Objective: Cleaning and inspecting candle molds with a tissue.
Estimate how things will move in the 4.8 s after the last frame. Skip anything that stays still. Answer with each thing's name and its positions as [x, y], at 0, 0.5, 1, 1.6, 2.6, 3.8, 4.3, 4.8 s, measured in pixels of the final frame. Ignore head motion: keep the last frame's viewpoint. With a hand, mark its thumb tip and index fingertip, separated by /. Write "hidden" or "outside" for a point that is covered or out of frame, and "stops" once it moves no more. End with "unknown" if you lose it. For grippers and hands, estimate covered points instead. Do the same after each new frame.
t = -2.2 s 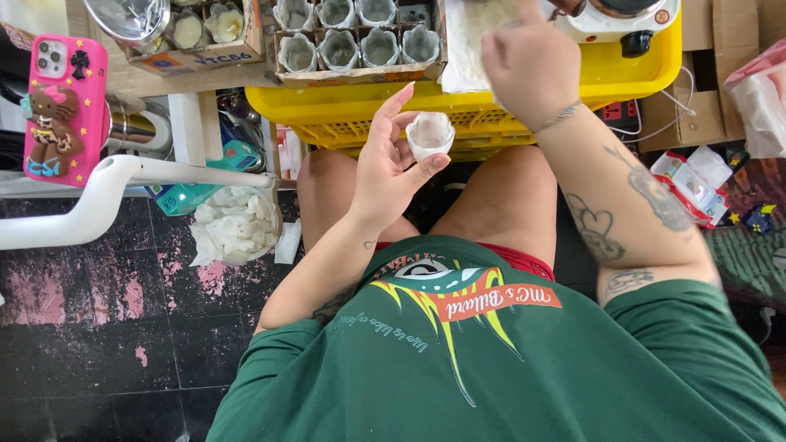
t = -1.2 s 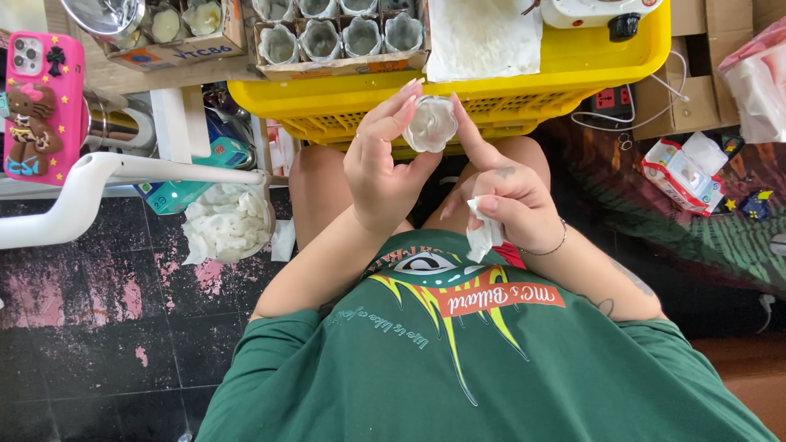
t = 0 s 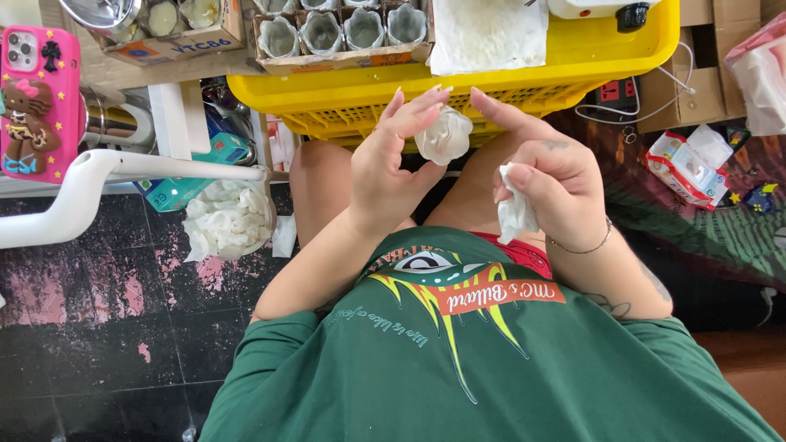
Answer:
white scalloped candle mold: [443, 135] [439, 126] [432, 119] [427, 106] [419, 109] [424, 110] [406, 125] [403, 129]
crumpled white tissue: [513, 209] [500, 224] [464, 212] [473, 244] [456, 248] [533, 188] [477, 27] [472, 36]
left hand: [445, 151]/[434, 112] [440, 147]/[424, 103] [457, 146]/[410, 96] [448, 111]/[400, 103] [434, 124]/[436, 122] [443, 124]/[399, 91] [430, 141]/[386, 110] [427, 143]/[382, 113]
right hand: [514, 173]/[506, 199] [497, 200]/[496, 214] [468, 210]/[479, 216] [481, 209]/[471, 241] [453, 213]/[446, 236] [564, 129]/[548, 171] [475, 23]/outside [463, 22]/outside

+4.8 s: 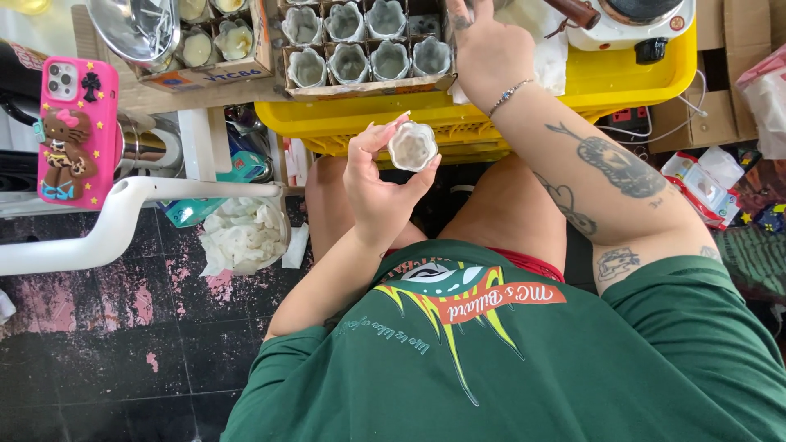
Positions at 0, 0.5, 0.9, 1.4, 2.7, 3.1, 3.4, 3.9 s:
white scalloped candle mold: [413, 147] [412, 147] [411, 147] [409, 147] [403, 144] [405, 146] [397, 144] [427, 147]
crumpled white tissue: [478, 55] [474, 62] [470, 68] [471, 73] hidden [509, 32] [523, 65] [556, 145]
left hand: [435, 161]/[392, 133] [434, 161]/[391, 134] [434, 161]/[391, 134] [433, 160]/[389, 131] [429, 160]/[385, 131] [431, 160]/[386, 132] [424, 158]/[377, 130] [452, 162]/[410, 129]
right hand: [469, 41]/outside [489, 57]/outside [466, 30]/outside [467, 44]/outside [503, 57]/[507, 34] [507, 64]/[512, 40] [516, 84]/[502, 53] [566, 123]/[599, 102]

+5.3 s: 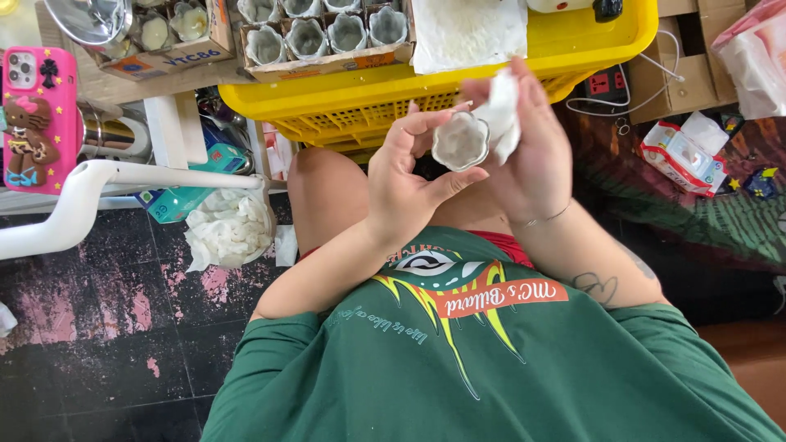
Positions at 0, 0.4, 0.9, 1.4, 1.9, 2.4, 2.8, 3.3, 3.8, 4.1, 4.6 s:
white scalloped candle mold: [461, 141] [464, 148] [474, 161] [475, 186] [480, 197] [482, 201] [459, 179] [439, 171] [441, 171] [439, 169] [437, 163]
crumpled white tissue: [501, 113] [484, 129] [496, 173] [549, 244] [582, 213] [618, 177] [651, 145] hidden hidden hidden [548, 98]
left hand: [477, 173]/[446, 120] [477, 169]/[447, 131] [485, 181]/[463, 137] [482, 209]/[469, 160] [485, 225]/[465, 146] [487, 232]/[472, 149] [462, 213]/[436, 134] [445, 200]/[416, 136] [446, 197]/[418, 134] [444, 197]/[417, 133] [443, 196]/[414, 124]
right hand: [540, 83]/[518, 57] [498, 121]/[455, 112] [497, 127]/[458, 131] [539, 220]/[582, 231] [520, 233]/[550, 235] [528, 234]/[563, 238] [648, 106]/[626, 161] [463, 13]/outside outside [455, 14]/outside [552, 55]/[542, 37]

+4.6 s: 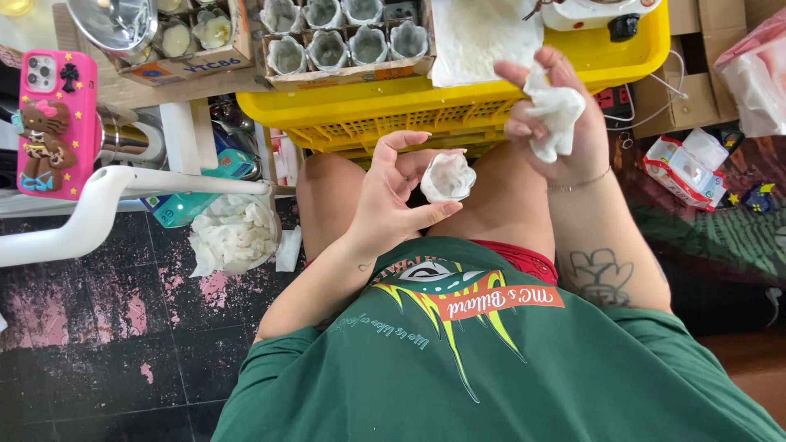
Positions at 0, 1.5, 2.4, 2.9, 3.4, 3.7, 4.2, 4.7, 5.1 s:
white scalloped candle mold: [447, 178] [465, 171] [467, 173] [481, 193] [472, 187] [479, 191] [488, 190] [480, 172] [471, 172]
crumpled white tissue: [554, 117] [486, 149] [485, 154] [468, 146] [486, 214] [462, 151] [479, 151] [508, 148] [512, 172]
left hand: [453, 210]/[425, 140] [470, 191]/[450, 158] [478, 194]/[458, 157] [495, 208]/[471, 179] [494, 208]/[463, 176] [496, 208]/[462, 186] [503, 213]/[478, 182] [495, 199]/[472, 147] [494, 208]/[467, 150]
right hand: [559, 76]/[548, 59] [508, 175]/[478, 146] [498, 159]/[467, 153] [506, 148]/[457, 144] [493, 162]/[462, 164] [501, 155]/[459, 155] [500, 151]/[469, 162] [520, 161]/[495, 140] [501, 195]/[512, 170]

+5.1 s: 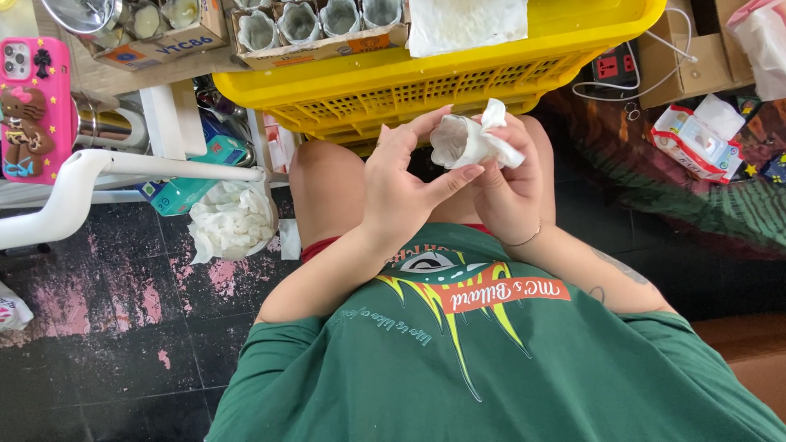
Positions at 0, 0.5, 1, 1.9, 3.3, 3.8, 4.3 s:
white scalloped candle mold: [454, 141] [454, 163] [456, 169] outside outside stops
crumpled white tissue: [495, 138] [485, 138] [484, 143] [500, 139] [520, 137] [524, 140] [493, 88]
white scalloped candle mold: hidden hidden hidden outside outside outside [424, 15]
left hand: [476, 174]/[445, 116] [457, 188]/[456, 136] [455, 184]/[456, 147] [400, 21]/outside outside outside [423, 43]/outside
right hand: [486, 163]/[494, 136] [478, 169]/[475, 132] [497, 134]/[465, 136] [514, 125]/[497, 142] [536, 117]/[512, 127] [541, 122]/[519, 129] [521, 59]/[493, 71]

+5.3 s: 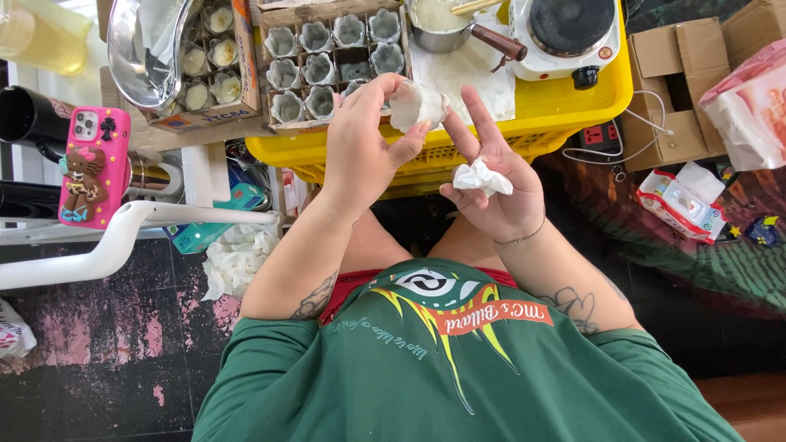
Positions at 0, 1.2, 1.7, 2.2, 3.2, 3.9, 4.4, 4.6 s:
crumpled white tissue: [481, 179] [471, 111] [456, 123] [456, 117] [457, 108] [525, 152] [439, 194] [419, 193]
white scalloped candle mold: [418, 107] [424, 51] [379, 53] [374, 84] [375, 93] [395, 95] [407, 98] [413, 98]
left hand: [429, 126]/[400, 86] [437, 71]/[414, 41] [395, 71]/[368, 41] [389, 99]/[362, 71] [383, 105]/[362, 82] [402, 113]/[384, 77] [404, 115]/[394, 76] [403, 111]/[399, 76]
right hand: [491, 167]/[466, 91] [479, 90]/[470, 38] [464, 105]/[471, 72] [449, 110]/[449, 85] [457, 100]/[462, 63] [535, 139]/[512, 91] [446, 188]/[461, 125] [423, 189]/[446, 125]

